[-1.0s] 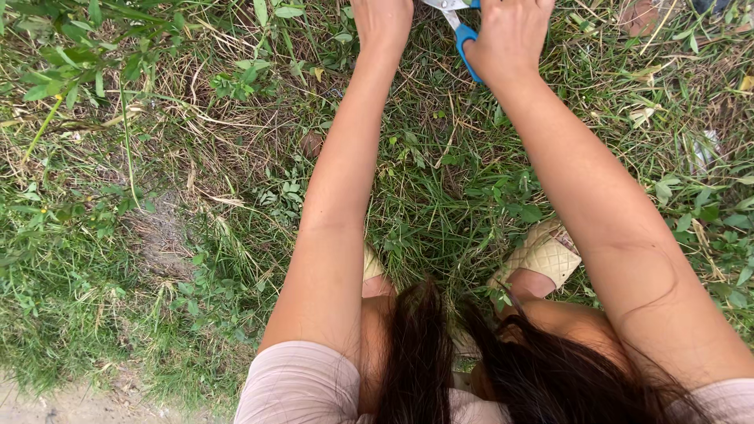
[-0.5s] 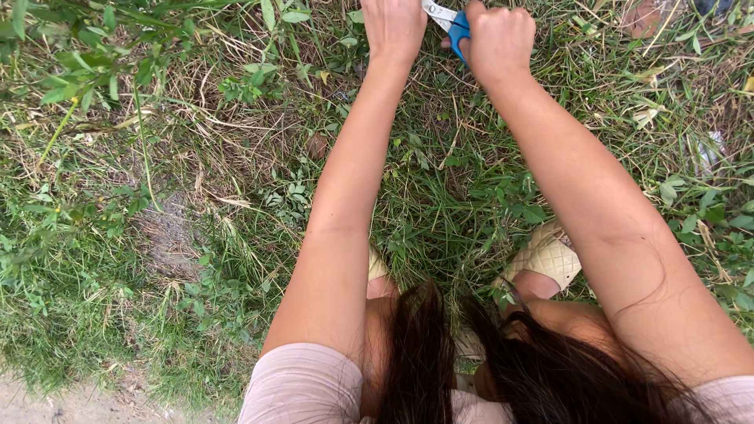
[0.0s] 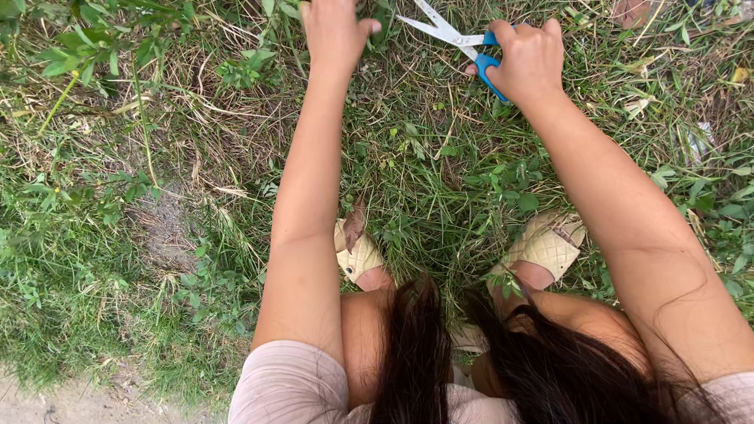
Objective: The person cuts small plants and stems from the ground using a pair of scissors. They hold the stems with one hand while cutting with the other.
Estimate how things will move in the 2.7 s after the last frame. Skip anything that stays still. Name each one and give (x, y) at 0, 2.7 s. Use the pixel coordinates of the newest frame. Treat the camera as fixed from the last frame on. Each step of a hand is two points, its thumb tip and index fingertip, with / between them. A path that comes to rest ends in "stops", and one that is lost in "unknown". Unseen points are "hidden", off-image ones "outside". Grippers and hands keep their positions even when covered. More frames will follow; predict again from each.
blue-handled scissors: (465, 42) (497, 46)
right hand: (466, 73)/(497, 36) (504, 73)/(533, 36)

